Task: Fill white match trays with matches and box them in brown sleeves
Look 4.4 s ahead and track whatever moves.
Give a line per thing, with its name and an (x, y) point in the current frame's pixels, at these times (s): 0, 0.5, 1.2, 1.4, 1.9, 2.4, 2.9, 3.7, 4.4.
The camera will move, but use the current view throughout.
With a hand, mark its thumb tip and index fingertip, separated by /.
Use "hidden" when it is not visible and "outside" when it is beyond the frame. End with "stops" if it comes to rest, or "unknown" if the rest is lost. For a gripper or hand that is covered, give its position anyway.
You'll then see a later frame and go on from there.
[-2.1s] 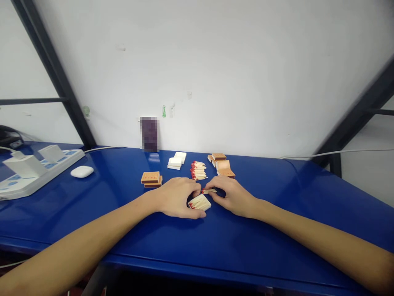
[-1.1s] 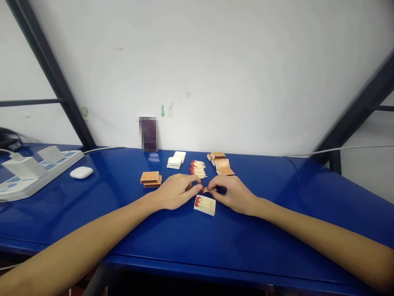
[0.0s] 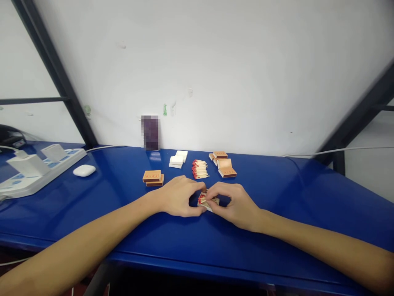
a few red-tipped matches: (209, 191) (209, 191) (209, 191) (209, 191) (209, 191) (210, 191) (211, 191) (209, 197) (209, 199)
right hand: (208, 200)/(208, 203) (208, 201)/(209, 204) (210, 204)/(208, 206) (211, 204)/(209, 210) (216, 187)/(212, 185) (212, 190)/(213, 192) (218, 194)/(218, 195) (211, 199)/(214, 200) (213, 202)/(212, 205)

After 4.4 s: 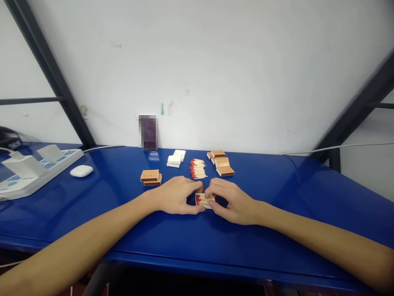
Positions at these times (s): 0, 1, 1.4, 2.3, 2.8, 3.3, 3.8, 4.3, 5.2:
right hand: (210, 200)/(210, 204) (209, 201)/(207, 208) (210, 200)/(206, 207) (208, 206)/(200, 205) (208, 207)/(200, 205) (208, 209)/(200, 205) (208, 207)/(205, 206) (209, 202)/(210, 206) (209, 203)/(210, 208)

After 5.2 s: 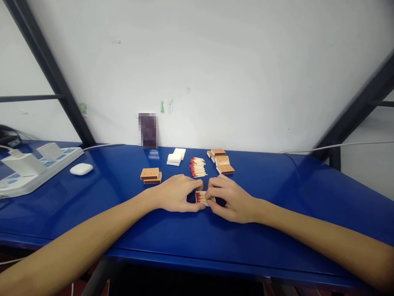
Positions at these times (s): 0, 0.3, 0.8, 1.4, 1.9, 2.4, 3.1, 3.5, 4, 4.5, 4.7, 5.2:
white match tray: (205, 198) (205, 198) (206, 199) (205, 200) (206, 191) (202, 184) (201, 187) (201, 187) (199, 191) (201, 192) (201, 192) hidden
brown matchbox sleeve: (226, 169) (226, 169) (226, 169) (219, 175) (219, 175) (217, 179) (217, 186) (216, 186) (208, 191) (212, 192) (212, 192) (209, 192)
left hand: (206, 207)/(198, 196) (206, 207)/(198, 196) (205, 208)/(197, 196) (205, 209)/(196, 197) (203, 200)/(201, 188) (200, 191)/(196, 181) (200, 193)/(193, 185) (201, 192)/(194, 185) (205, 200)/(197, 189) (196, 193)/(196, 191) stops
right hand: (209, 201)/(210, 206) (210, 200)/(210, 205) (214, 190)/(214, 194) (218, 178)/(215, 176) (221, 179)/(214, 172) (221, 182)/(214, 180) (219, 190)/(217, 188) (218, 190)/(215, 187) (213, 197)/(211, 197) (213, 195)/(212, 190) (212, 195)/(212, 191) (212, 197)/(208, 193)

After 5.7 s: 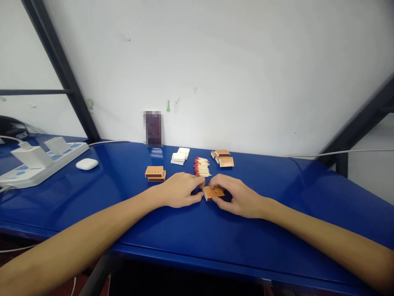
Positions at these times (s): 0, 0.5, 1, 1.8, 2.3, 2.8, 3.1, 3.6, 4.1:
brown matchbox sleeve: (214, 192) (211, 196) (152, 194) (156, 188) (156, 188) (156, 188) (156, 188) (156, 188) hidden
white match tray: (178, 156) (178, 156) (178, 156) (178, 156) (179, 155) (203, 195) (205, 207) stops
left hand: (202, 194)/(199, 192) (190, 173)/(191, 173) (160, 160)/(158, 162) (177, 157)/(176, 149) (183, 160)/(180, 151) (206, 204)/(200, 194) (205, 185)/(201, 181) (193, 176)/(191, 177) (192, 179)/(183, 187)
right hand: (216, 197)/(212, 194) (215, 201)/(209, 197) (161, 204)/(158, 198) (204, 187)/(199, 188) (212, 179)/(207, 182) (212, 178)/(207, 178) (212, 178)/(207, 177) (211, 180)/(203, 176) (212, 180)/(203, 178)

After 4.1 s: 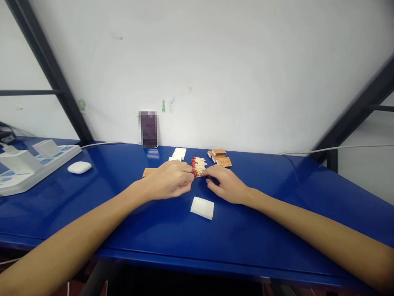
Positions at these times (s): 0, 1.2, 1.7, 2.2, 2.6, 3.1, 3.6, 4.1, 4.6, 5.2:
left hand: (189, 180)/(180, 188) (193, 186)/(181, 191) (191, 189)/(189, 186) (193, 188)/(192, 182) (193, 188)/(193, 182) (193, 188)/(192, 183) (193, 189)/(191, 185) (193, 190)/(194, 186) (193, 189)/(194, 186) (193, 190)/(197, 183)

